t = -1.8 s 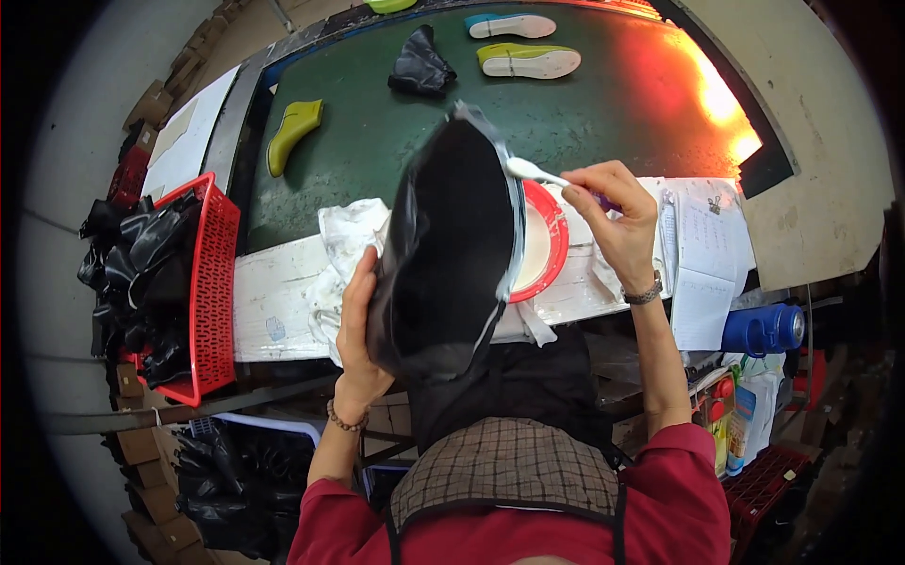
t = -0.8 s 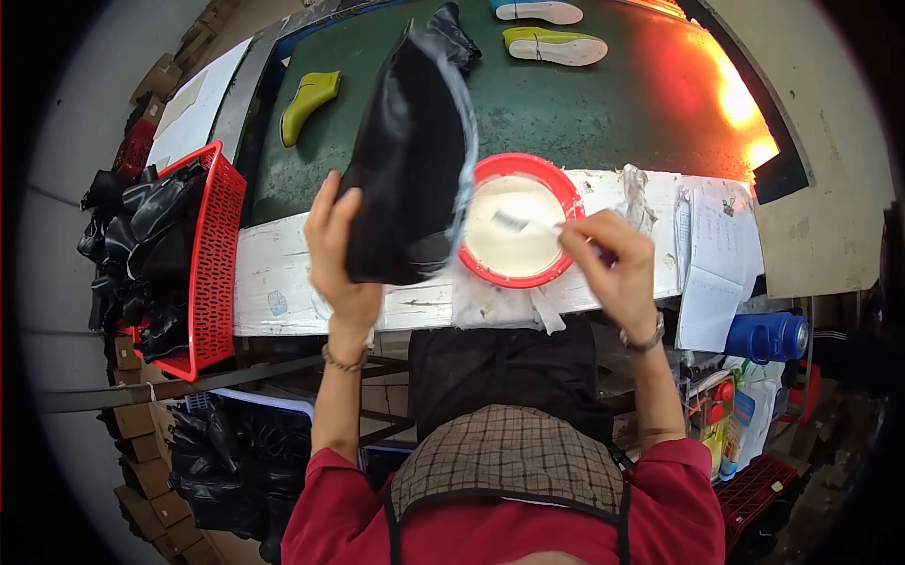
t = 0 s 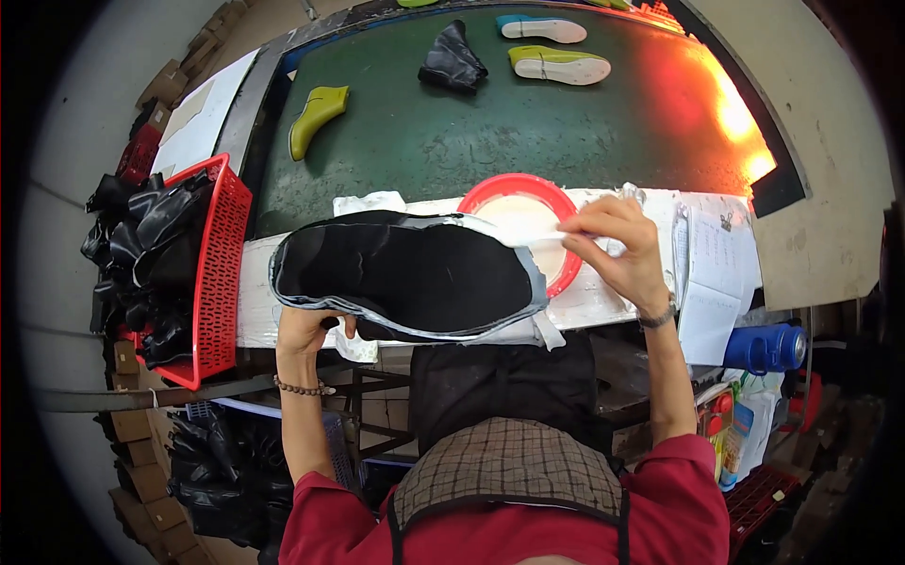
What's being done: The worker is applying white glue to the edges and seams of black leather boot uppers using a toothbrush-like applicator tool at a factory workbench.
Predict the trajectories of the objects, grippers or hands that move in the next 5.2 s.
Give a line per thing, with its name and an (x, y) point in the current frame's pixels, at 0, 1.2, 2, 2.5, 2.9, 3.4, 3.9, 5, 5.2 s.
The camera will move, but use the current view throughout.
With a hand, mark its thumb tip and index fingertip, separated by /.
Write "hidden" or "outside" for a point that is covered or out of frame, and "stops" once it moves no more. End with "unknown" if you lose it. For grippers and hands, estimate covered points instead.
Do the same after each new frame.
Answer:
white and purple toothbrush: (546, 236) (491, 221) (605, 192) (595, 195) (588, 196) (593, 198) (562, 258) (525, 245) (513, 258)
black leather boot upper: (407, 275) (490, 307) (454, 139) stops
black leather boot upper: hidden hidden hidden hidden (149, 199) (365, 267) (356, 263) (414, 299) (408, 269)
left hand: (347, 316)/(344, 271) (412, 337)/(427, 310) (412, 165)/(396, 129) (196, 201)/(178, 194) (123, 203)/(118, 181) (291, 302)/(284, 277) (380, 262)/(343, 206) (417, 276)/(413, 261) (403, 245)/(394, 230)
right hand: (567, 244)/(568, 231) (518, 218)/(512, 204) (614, 212)/(610, 210) (598, 218)/(600, 211) (593, 218)/(596, 213) (608, 212)/(607, 201) (575, 256)/(573, 249) (543, 257)/(544, 239) (534, 266)/(534, 250)

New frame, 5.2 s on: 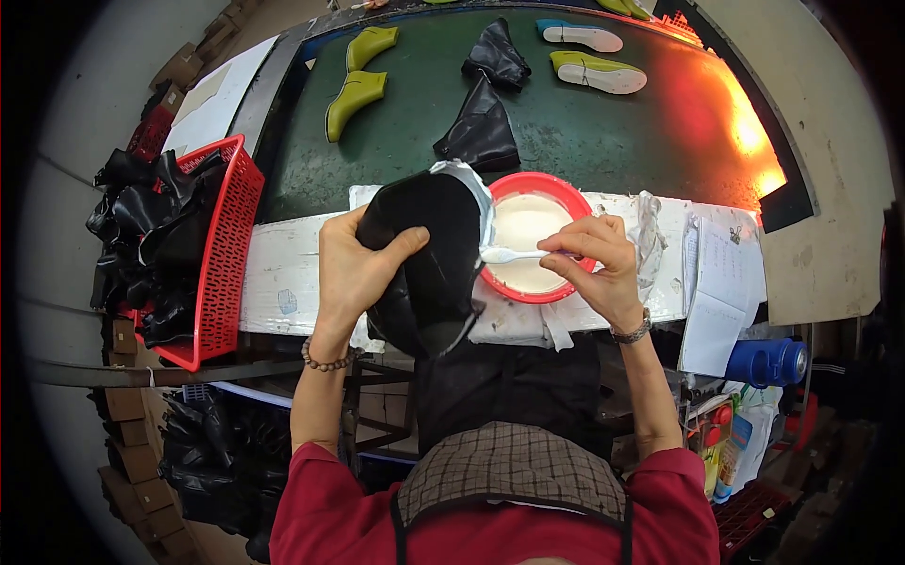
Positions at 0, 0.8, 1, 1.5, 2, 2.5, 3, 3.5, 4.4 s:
white and purple toothbrush: (529, 254) (582, 251) (590, 252) (573, 234) (569, 228) (538, 277) (556, 237) (568, 240) (485, 225)
black leather boot upper: (424, 258) (409, 231) (398, 213) (487, 229) (489, 218) (466, 190) (446, 271) (448, 275) (533, 322)
left hand: (421, 234)/(412, 219) (378, 286)/(392, 229) (365, 282)/(376, 220) (442, 306)/(447, 248) (444, 281)/(444, 225) (423, 248)/(418, 201) (369, 312)/(375, 281) (376, 321)/(383, 280) (439, 352)/(461, 331)
right hand: (549, 263)/(550, 247) (597, 253)/(602, 250) (602, 259)/(608, 254) (584, 249)/(588, 233) (585, 243)/(590, 224) (567, 281)/(567, 269) (585, 242)/(589, 231) (588, 248)/(587, 234) (520, 217)/(512, 201)

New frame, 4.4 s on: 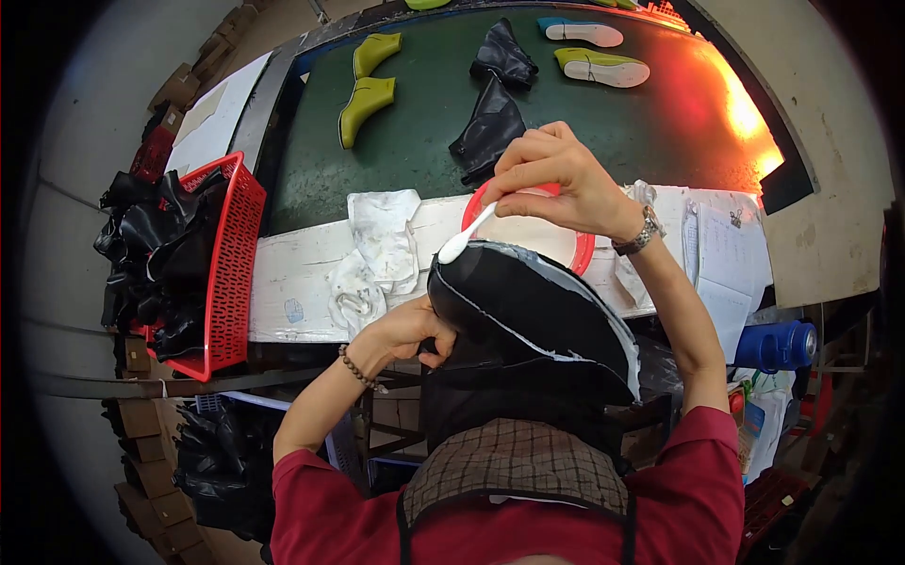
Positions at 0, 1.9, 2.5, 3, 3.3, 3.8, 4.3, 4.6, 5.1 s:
white and purple toothbrush: (475, 225) (631, 202) (633, 201) (614, 199) (613, 199) (554, 161) (518, 250) (578, 225) (570, 235)
black leather boot upper: (530, 318) (317, 104) (335, 110) stops
black leather boot upper: hidden hidden (139, 234) (139, 214) (81, 190) (480, 316) (512, 371) (437, 331) (457, 317)
left hand: (441, 352)/(462, 330) (302, 139)/(302, 138) (185, 176)/(166, 159) (134, 237)/(117, 222) (78, 225)/(65, 224) (455, 289)/(470, 271) (489, 404)/(500, 309) (427, 339)/(430, 326) (456, 309)/(454, 302)
right hand: (509, 214)/(500, 199) (612, 222)/(609, 218) (632, 218)/(629, 218) (612, 222)/(613, 216) (613, 220)/(611, 216) (537, 215)/(529, 172) (515, 288)/(526, 283) (588, 232)/(594, 226) (581, 246)/(582, 233)

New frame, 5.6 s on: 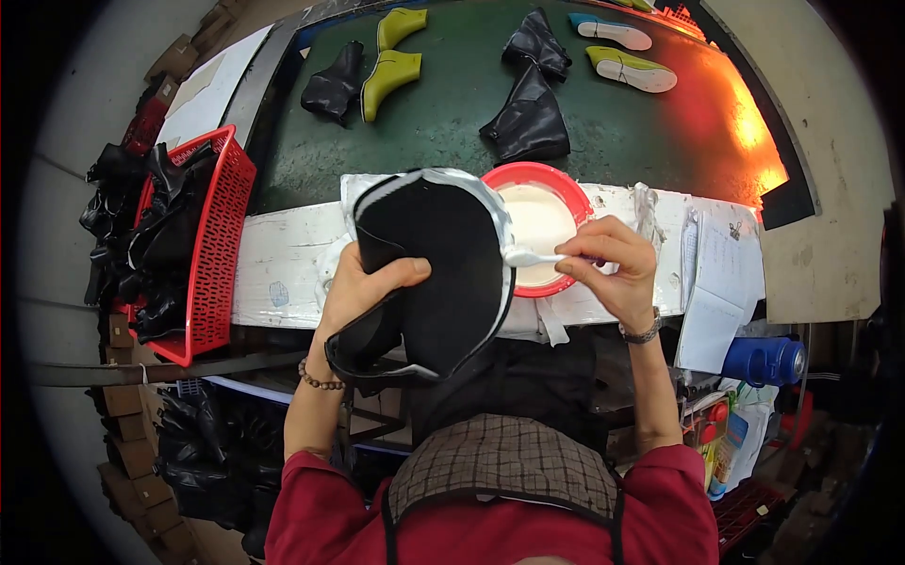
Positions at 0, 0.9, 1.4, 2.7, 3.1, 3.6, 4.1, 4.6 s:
white and purple toothbrush: (549, 258) (576, 233) (586, 222) (527, 256) (579, 223) (571, 236) (525, 228) (525, 218)
black leather boot upper: (428, 275) (416, 244) (384, 197) (428, 169) (397, 242) (419, 258) (472, 290) (477, 292)
left hand: (422, 260)/(422, 261) (411, 312)/(410, 232) (368, 277)/(376, 216) (398, 239)/(404, 191) (334, 291)/(349, 265) (341, 299)/(360, 264) (390, 311)/(419, 280) (394, 318)/(425, 283)
right hand: (561, 266)/(564, 249) (590, 245)/(596, 238) (602, 244)/(603, 237) (559, 262)/(559, 251) (593, 233)/(595, 225) (591, 241)/(593, 229) (556, 227)/(555, 215) (547, 221)/(545, 204)

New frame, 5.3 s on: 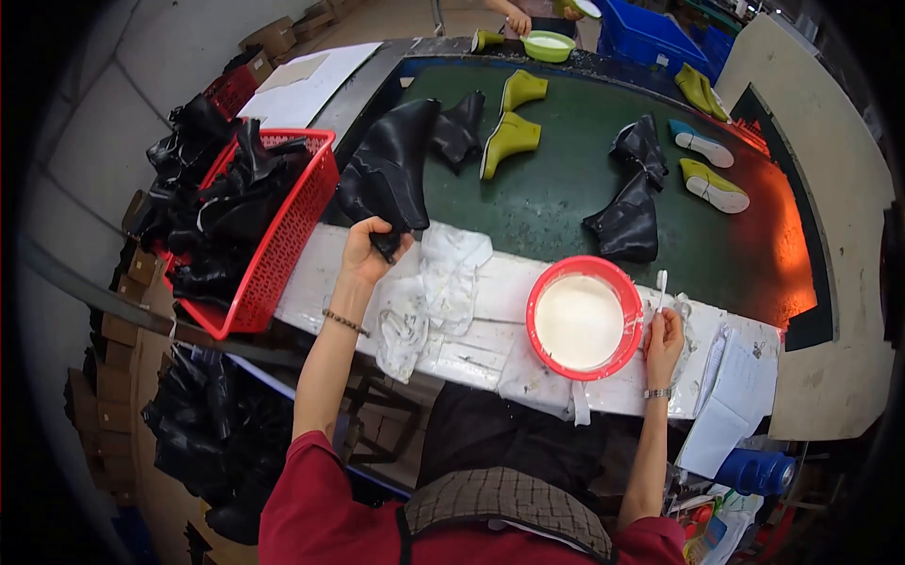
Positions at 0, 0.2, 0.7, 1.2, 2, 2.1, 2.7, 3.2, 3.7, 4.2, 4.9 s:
white and purple toothbrush: (660, 294) (662, 303) (660, 307) (664, 301) (659, 294) (664, 293) (653, 244) (564, 237) (605, 295) (619, 327) (584, 353)
black leather boot upper: (389, 169) (405, 139) (426, 112) (428, 188) stops
black leather boot upper: (263, 158) (263, 158) (263, 158) (263, 158) (299, 83) (367, 98) (484, 253) (521, 401) (478, 369) (488, 370) (484, 352)
left hand: (391, 225)/(398, 219) (417, 186)/(415, 184) (437, 146)/(433, 142) (371, 194)/(368, 163) (266, 117)/(262, 97) (319, 135)/(320, 110) (431, 279)/(442, 242) (478, 391)/(507, 383) (492, 365)/(490, 337) (509, 352)/(508, 340) (508, 318)/(508, 303)
right hand: (658, 317)/(656, 314) (658, 322)/(657, 319) (656, 328)/(657, 324) (662, 318)/(662, 314) (656, 314)/(658, 309) (659, 315)/(659, 310) (626, 270)/(630, 250) (539, 309)/(535, 289) (602, 312)/(615, 304) (633, 336)/(637, 333) (593, 359)/(599, 347)

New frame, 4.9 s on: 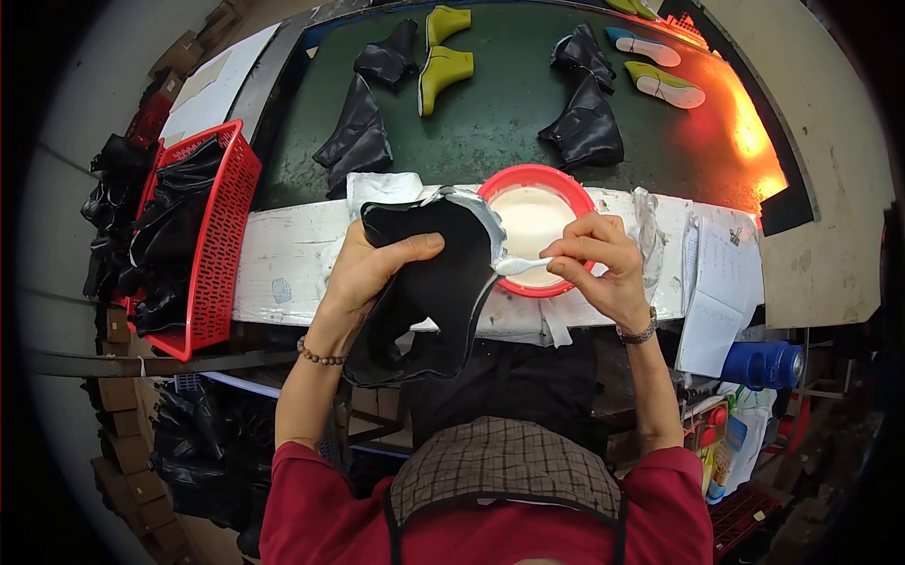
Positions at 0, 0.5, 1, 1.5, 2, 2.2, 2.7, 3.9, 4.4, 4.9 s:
white and purple toothbrush: (537, 263) (500, 179) (428, 263) (480, 263) (579, 215) (569, 212) (592, 184) (683, 181) (761, 255) (698, 202)
black leather boot upper: (427, 287) (421, 246) (415, 190) (396, 210) (429, 220) (474, 237) (490, 254) (476, 302) (593, 246) (641, 281)
small stained white rag: (648, 237) (648, 237) (648, 237) (648, 237) (648, 237) (648, 237) (648, 237) (648, 237) (715, 232) (722, 195)
left hand: (440, 243)/(439, 228) (387, 215)/(390, 212) (400, 241)/(373, 169) (437, 290)/(345, 213) (440, 322)/(371, 206) (445, 346)/(420, 221) (460, 371)/(426, 230) (412, 414)/(423, 296) (511, 323)/(595, 250) (561, 330)/(662, 281)
right hand: (550, 267)/(553, 252) (488, 231)/(491, 189) (435, 266)/(417, 239) (473, 265)/(466, 240) (595, 229)/(597, 220) (588, 220)/(587, 206) (595, 205)/(590, 191) (664, 173)/(617, 190) (698, 228)/(708, 216) (697, 192)/(715, 183)

